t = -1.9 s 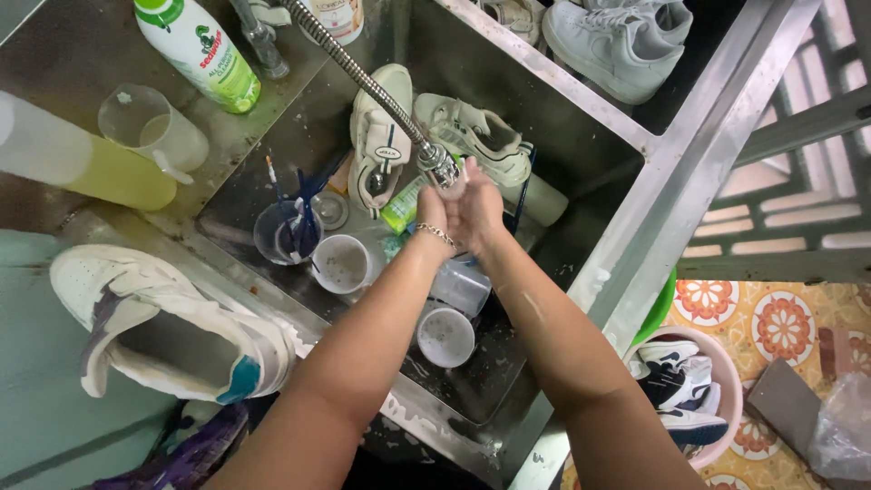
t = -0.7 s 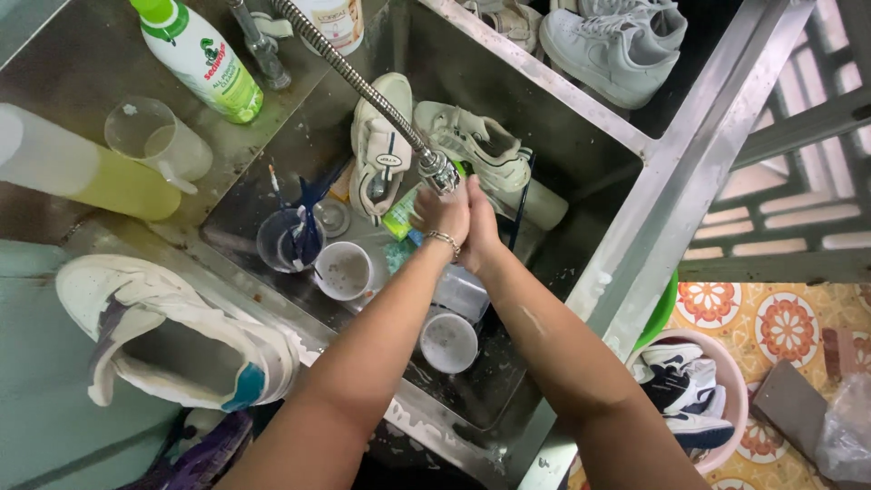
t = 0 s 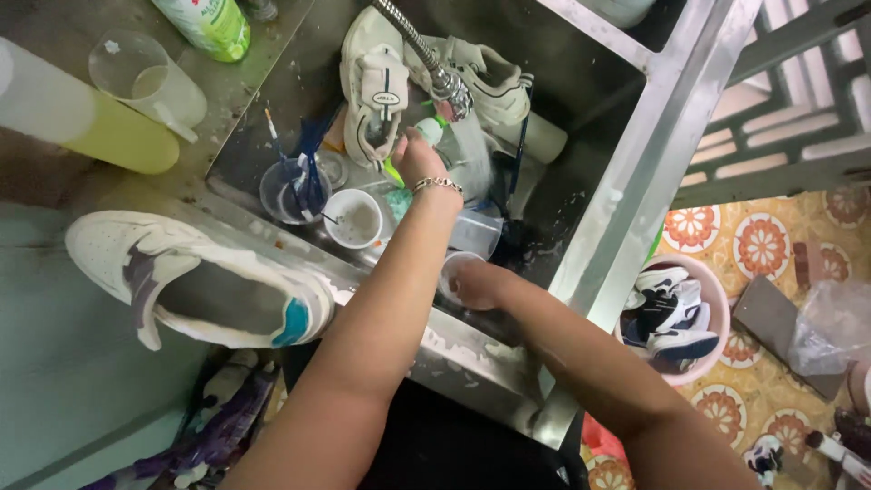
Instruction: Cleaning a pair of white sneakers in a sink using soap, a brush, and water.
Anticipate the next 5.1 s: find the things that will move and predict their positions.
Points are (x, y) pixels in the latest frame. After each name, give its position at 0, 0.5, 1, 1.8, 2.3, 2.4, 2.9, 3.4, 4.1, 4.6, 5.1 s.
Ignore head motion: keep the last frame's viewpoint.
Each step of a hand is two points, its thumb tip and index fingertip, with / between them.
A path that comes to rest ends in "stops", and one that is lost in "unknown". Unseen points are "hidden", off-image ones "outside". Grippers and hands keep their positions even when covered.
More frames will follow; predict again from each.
left hand: (410, 126)/(409, 135) (454, 144)/(439, 151) (496, 135)/(528, 148) (504, 125)/(542, 123) (493, 138)/(522, 124) (496, 131)/(531, 132) (495, 143)/(527, 134) (482, 132)/(522, 120) (490, 132)/(531, 124) (486, 145)/(520, 128) (508, 143)/(530, 137)
right hand: (456, 286)/(452, 287) (459, 265)/(459, 264) (504, 173)/(511, 129) (512, 159)/(524, 99) (496, 183)/(496, 124) (474, 198)/(476, 135) (495, 172)/(500, 112) (495, 182)/(502, 125) (511, 168)/(514, 112) (470, 188)/(474, 128) (504, 161)/(506, 104)

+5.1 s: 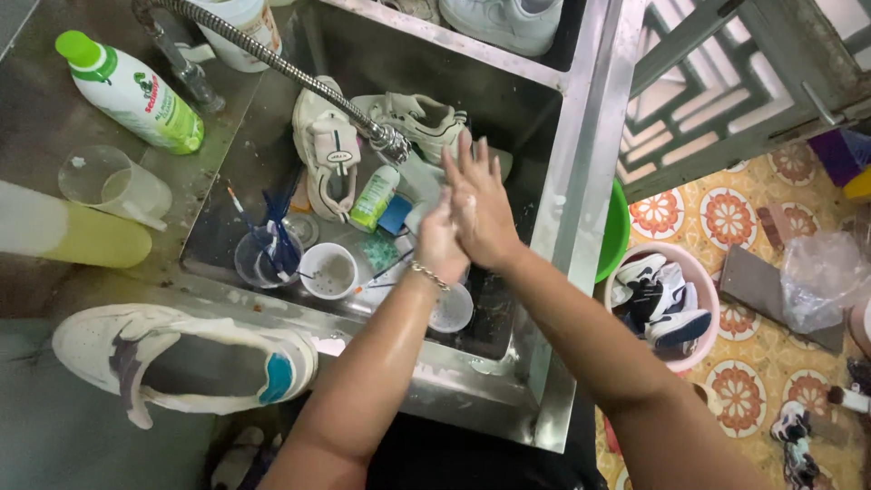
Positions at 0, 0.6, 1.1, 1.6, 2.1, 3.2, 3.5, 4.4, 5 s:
bundle of white shoelaces: (461, 207) hidden hidden (439, 267) (453, 257) (439, 255) (435, 263) (465, 232) (433, 236)
left hand: (452, 185)/(469, 176) (434, 189)/(472, 179) (447, 198)/(468, 186) (433, 189)/(464, 170) (434, 196)/(466, 178) (449, 203)/(478, 184) (433, 214)/(462, 177) (440, 223)/(460, 185) (423, 197)/(448, 180)
right hand: (449, 202)/(440, 154) (451, 209)/(443, 159) (450, 212)/(456, 156) (432, 248)/(428, 183) (441, 252)/(441, 184) (423, 242)/(417, 179) (426, 254)/(414, 193) (452, 218)/(447, 168) (417, 241)/(415, 181)

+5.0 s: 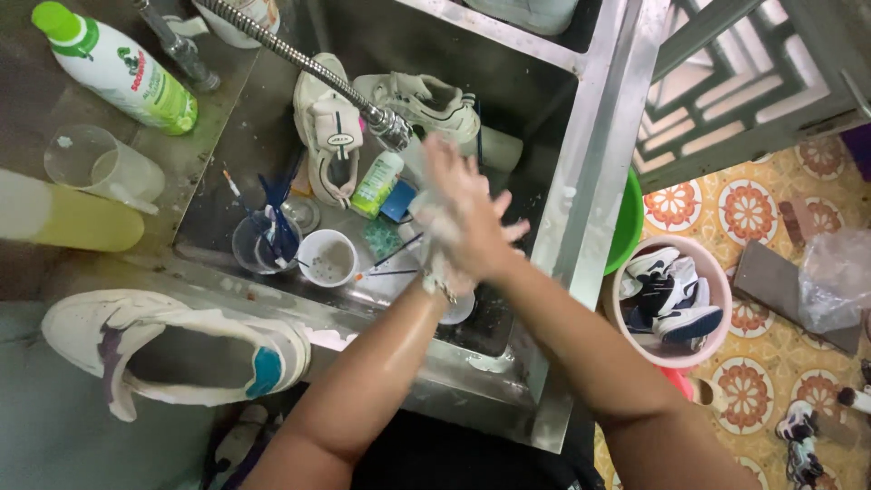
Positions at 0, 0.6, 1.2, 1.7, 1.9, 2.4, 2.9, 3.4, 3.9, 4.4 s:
bundle of white shoelaces: (435, 220) (431, 232) (459, 207) (474, 156) (479, 150) (478, 145) (458, 148) (445, 171) (422, 176) (418, 179)
left hand: (425, 179)/(453, 160) (415, 179)/(434, 157) (425, 181)/(451, 164) (425, 136)/(431, 136) (412, 141)/(422, 132) (406, 120)/(383, 146) (401, 179)/(389, 167) (366, 135)/(376, 128) (365, 125)/(390, 120) (361, 134)/(388, 129)
right hand: (417, 226)/(417, 162) (436, 225)/(419, 179) (448, 191)/(438, 144) (461, 157)/(466, 151) (470, 149)/(475, 146) (474, 138)/(469, 157) (462, 127)/(446, 130) (450, 138)/(448, 158) (419, 150)/(409, 153) (412, 133)/(399, 153)

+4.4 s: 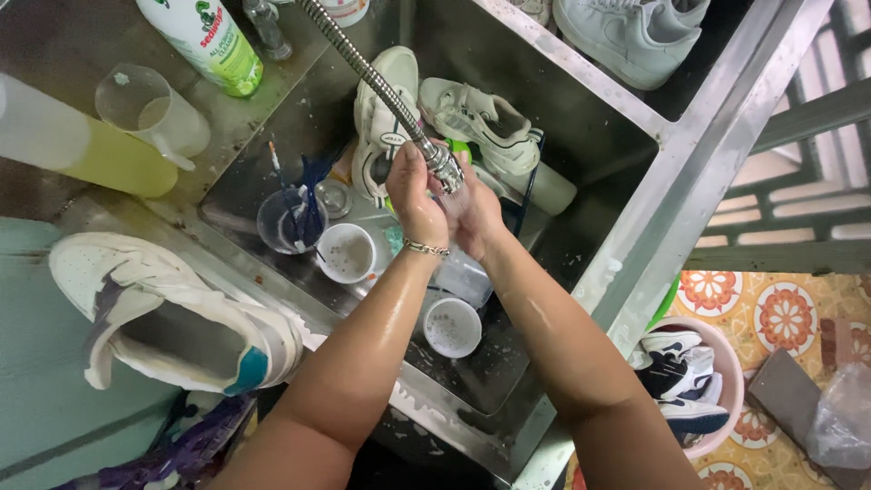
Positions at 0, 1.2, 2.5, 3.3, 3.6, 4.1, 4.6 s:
bundle of white shoelaces: (456, 203) (459, 202) (456, 201) (454, 199) (455, 205) (467, 189) (461, 193)
left hand: (411, 147)/(441, 149) (420, 146)/(444, 146) (441, 148)/(449, 144) (391, 136)/(439, 139) (405, 135)/(440, 139) (443, 164)/(462, 157) (459, 177)/(468, 168)
right hand: (464, 155)/(444, 170) (467, 170)/(444, 178) (456, 178)/(449, 194) (477, 155)/(450, 188) (463, 173)/(448, 177) (487, 158)/(461, 160) (528, 153)/(535, 138)

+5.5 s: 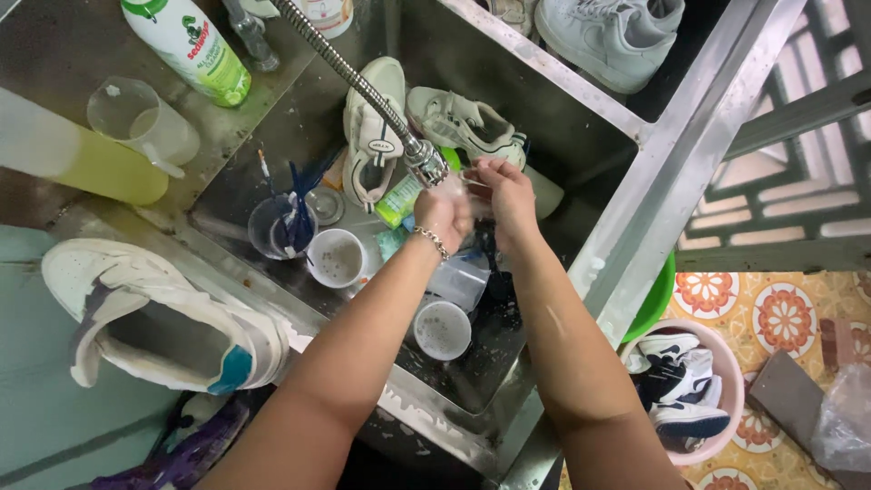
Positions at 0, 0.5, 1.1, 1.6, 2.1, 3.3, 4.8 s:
bundle of white shoelaces: (450, 191) (422, 197) (444, 217) (460, 191) (460, 190) (457, 193) (484, 167)
left hand: (453, 186)/(458, 191) (401, 176)/(409, 180) (407, 184)/(427, 193) (441, 166)/(450, 181) (418, 163)/(434, 167) (410, 172)/(440, 181) (382, 292)/(359, 274)
right hand: (479, 163)/(475, 160) (390, 140)/(392, 126) (388, 68)/(377, 61) (468, 162)/(453, 165) (483, 165)/(464, 163) (462, 152)/(450, 194) (498, 155)/(486, 188)

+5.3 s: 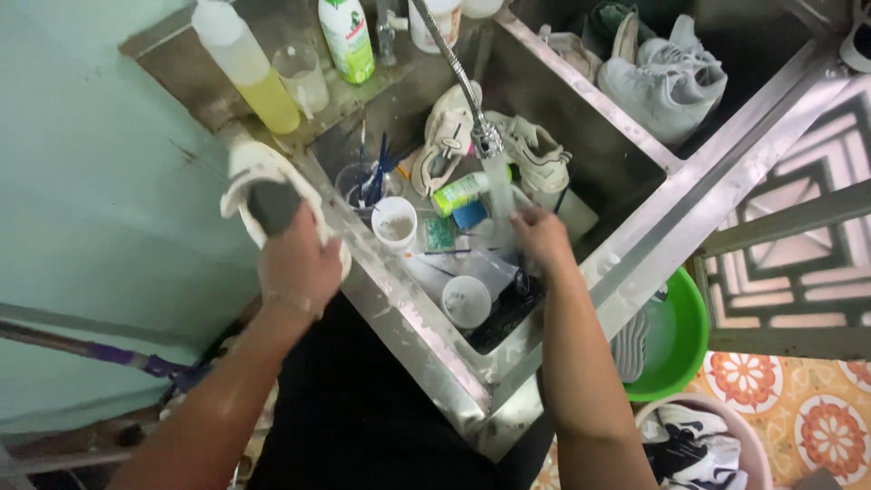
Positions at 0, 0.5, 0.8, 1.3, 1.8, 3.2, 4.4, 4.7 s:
white sneaker with teal heel and purple tongue: (276, 201) (434, 246) (451, 229) (440, 233) (472, 215) (496, 178) (485, 183) (487, 193)
bundle of white shoelaces: (527, 211) (549, 257) stops
left hand: (340, 239)/(312, 219) (446, 329)/(460, 291) (471, 332)/(475, 291) (406, 215)/(431, 214) (459, 192)/(459, 195) (478, 168)/(478, 161) (459, 188)/(463, 177) (469, 182)/(470, 171)
right hand: (509, 214)/(519, 209) (461, 285)/(450, 239) (481, 283)/(478, 230) (480, 274)/(462, 228) (490, 238)/(495, 235) (500, 216)/(510, 207) (477, 208)/(490, 210) (501, 192)/(517, 206)

